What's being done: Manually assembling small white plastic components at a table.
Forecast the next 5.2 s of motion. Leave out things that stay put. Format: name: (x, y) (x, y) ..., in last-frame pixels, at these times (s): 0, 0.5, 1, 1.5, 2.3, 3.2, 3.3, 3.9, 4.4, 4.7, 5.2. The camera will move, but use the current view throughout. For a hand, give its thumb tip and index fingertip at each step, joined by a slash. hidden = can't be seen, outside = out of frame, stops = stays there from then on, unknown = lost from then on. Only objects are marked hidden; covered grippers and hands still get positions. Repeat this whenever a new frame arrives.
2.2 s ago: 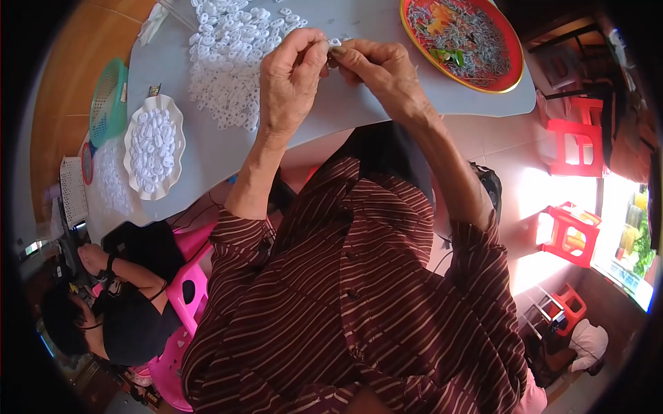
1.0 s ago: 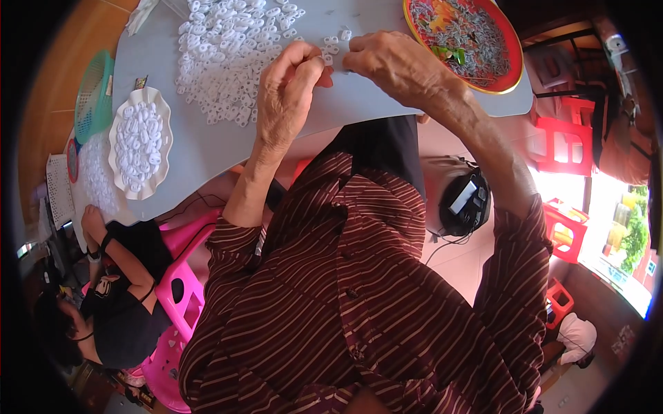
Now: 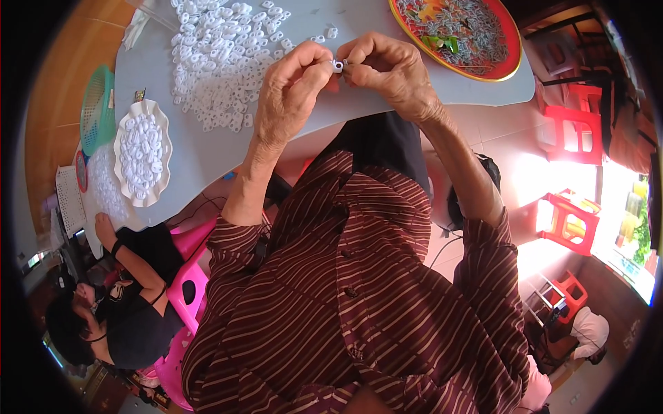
small white plastic plate with holes: (337, 66) (340, 67) (344, 66) (344, 68) (340, 66) (344, 58) (346, 60) (352, 60) (349, 59) (356, 53) (364, 41)
white oval plastic shell: hidden hidden hidden hidden hidden hidden hidden hidden hidden (304, 9) (351, 43)
left hand: (325, 63)/(328, 68) (332, 63)/(330, 69) (336, 63)/(335, 70) (340, 65)/(335, 69) (335, 67)/(330, 70) (315, 47)/(318, 47) (301, 39)/(305, 39) outside (275, 16)/(279, 6) (298, 11)/(299, 14) (345, 42)/(351, 38)
right hand: (347, 72)/(352, 67) (352, 57)/(341, 57) (353, 54)/(347, 38) (352, 59)/(346, 42) (350, 53)/(347, 66) (355, 55)/(353, 60) (354, 56)/(353, 61) (354, 66)/(348, 60) (351, 64)/(346, 59) (357, 56)/(352, 52) (367, 42)/(359, 39)

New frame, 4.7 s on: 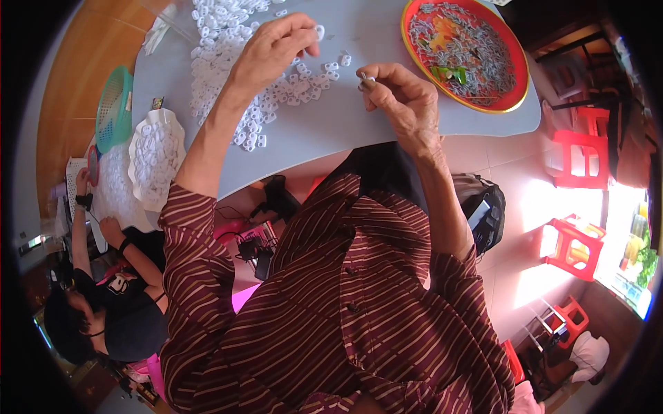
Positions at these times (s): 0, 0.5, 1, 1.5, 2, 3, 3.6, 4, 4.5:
small white plastic plate with holes: (367, 82) (374, 70) (376, 68) (391, 64) (369, 69) (367, 67) (363, 77) (360, 82) hidden
white oval plastic shell: (318, 33) (362, 71) (366, 70) (364, 71) (360, 56) (365, 63) (363, 74) (360, 80) hidden
left hand: (312, 35)/(313, 38) (356, 70)/(362, 66) (359, 71)/(363, 66) (356, 71)/(361, 68) (350, 56)/(351, 52) (358, 62)/(355, 72) (350, 67)/(344, 74) (346, 70)/(345, 74) (352, 67)/(351, 69)
right hand: (367, 85)/(362, 80) (377, 71)/(369, 68) (386, 66)/(376, 65) (399, 63)/(386, 62) (367, 75)/(372, 63) (367, 76)/(371, 55) (353, 87)/(363, 69) (351, 93)/(364, 79) (356, 91)/(366, 74)

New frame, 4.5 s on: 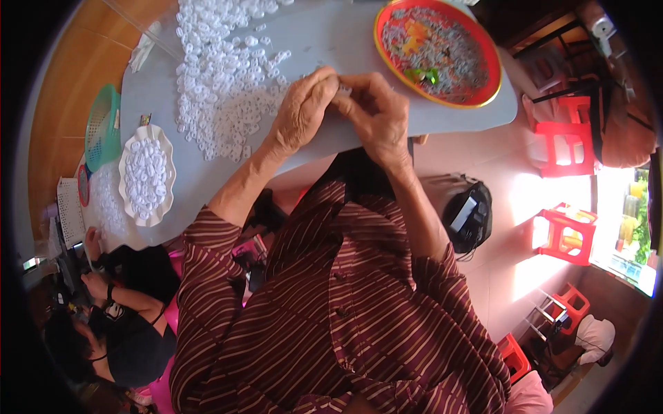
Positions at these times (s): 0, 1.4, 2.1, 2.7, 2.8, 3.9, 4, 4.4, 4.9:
small white plastic plate with holes: hidden hidden hidden hidden hidden (308, 82) (312, 83) (318, 94) (327, 99)
left hand: (330, 79)/(329, 81) (300, 102)/(318, 108) (326, 115)/(336, 115) (331, 118)/(335, 117) (330, 115)/(333, 117) (301, 86)/(312, 94) (306, 87)/(318, 96) (307, 88)/(317, 90) (324, 99)/(329, 100)
right hand: (335, 102)/(343, 85) (260, 57)/(254, 53) (294, 25)/(290, 23) (286, 41)/(287, 41) (283, 40)/(281, 41) (310, 87)/(311, 79) (314, 85)/(314, 81) (322, 85)/(320, 88) (324, 44)/(322, 44)

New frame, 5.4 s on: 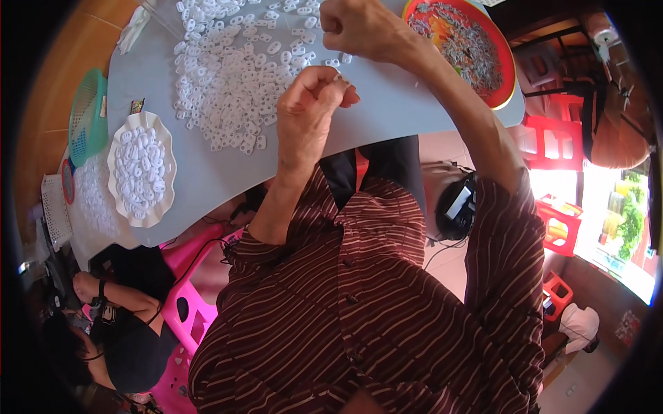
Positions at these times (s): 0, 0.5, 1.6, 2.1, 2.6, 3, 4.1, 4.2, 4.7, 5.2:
small white plastic plate with holes: (341, 79) (352, 88) (356, 89) (353, 85) (354, 86) (360, 84) (371, 69) (375, 63) (373, 65) (355, 80)
white oval plastic shell: hidden hidden hidden hidden hidden hidden (355, 72) (358, 75) (357, 66) (356, 57)
left hand: (341, 80)/(344, 81) (349, 90)/(354, 91) (358, 96)/(354, 95) (353, 91)/(355, 89) (347, 97)/(346, 93) (228, 77)/(235, 64) (348, 69)/(354, 65) (348, 74)/(358, 67) (358, 74)/(364, 51) (349, 53)/(359, 44)
right hand: (330, 29)/(329, 22) (367, 76)/(361, 70) (362, 83)/(359, 85) (359, 81)/(356, 87) (362, 82)/(358, 83) (365, 83)/(358, 83) (380, 72)/(381, 54) (383, 70)/(384, 54) (382, 72)/(379, 62) (364, 86)/(371, 66)

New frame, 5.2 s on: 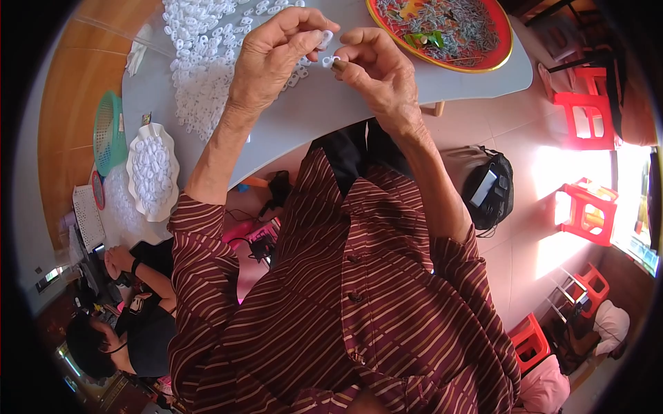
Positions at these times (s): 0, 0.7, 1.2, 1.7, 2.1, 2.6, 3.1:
white oval plastic shell: (325, 39) (332, 52) (335, 51) (334, 51) (333, 54) stops
left hand: (315, 36)/(327, 26) (326, 51)/(339, 24) (329, 47)/(328, 54) (326, 46)/(323, 55) stops
right hand: (339, 66)/(344, 46) (340, 70)/(348, 44) (340, 66)/(352, 43) (331, 72)/(341, 44) (335, 73)/(339, 46) (333, 75)/(340, 45) (326, 80)/(335, 54)

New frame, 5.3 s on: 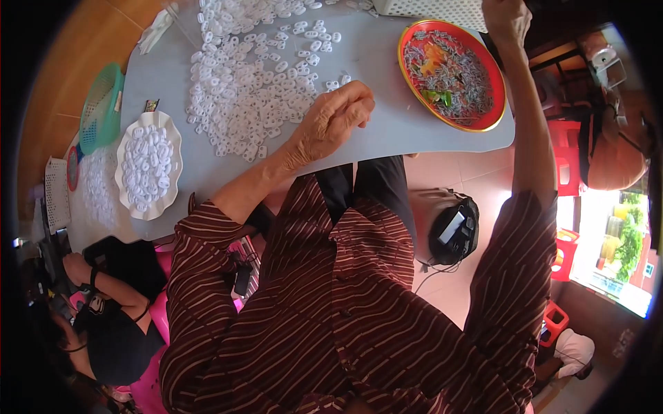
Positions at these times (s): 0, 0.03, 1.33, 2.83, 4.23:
small white plastic piece: hidden hidden (337, 67) hidden (321, 52)
left hand: (369, 105)/(365, 110) (367, 103)/(363, 109) (337, 70)/(336, 76) (294, 43)/(302, 47) (309, 50)/(325, 57)
right hand: outside outside (351, 70)/(345, 66) (325, 45)/(320, 40) (325, 43)/(326, 48)

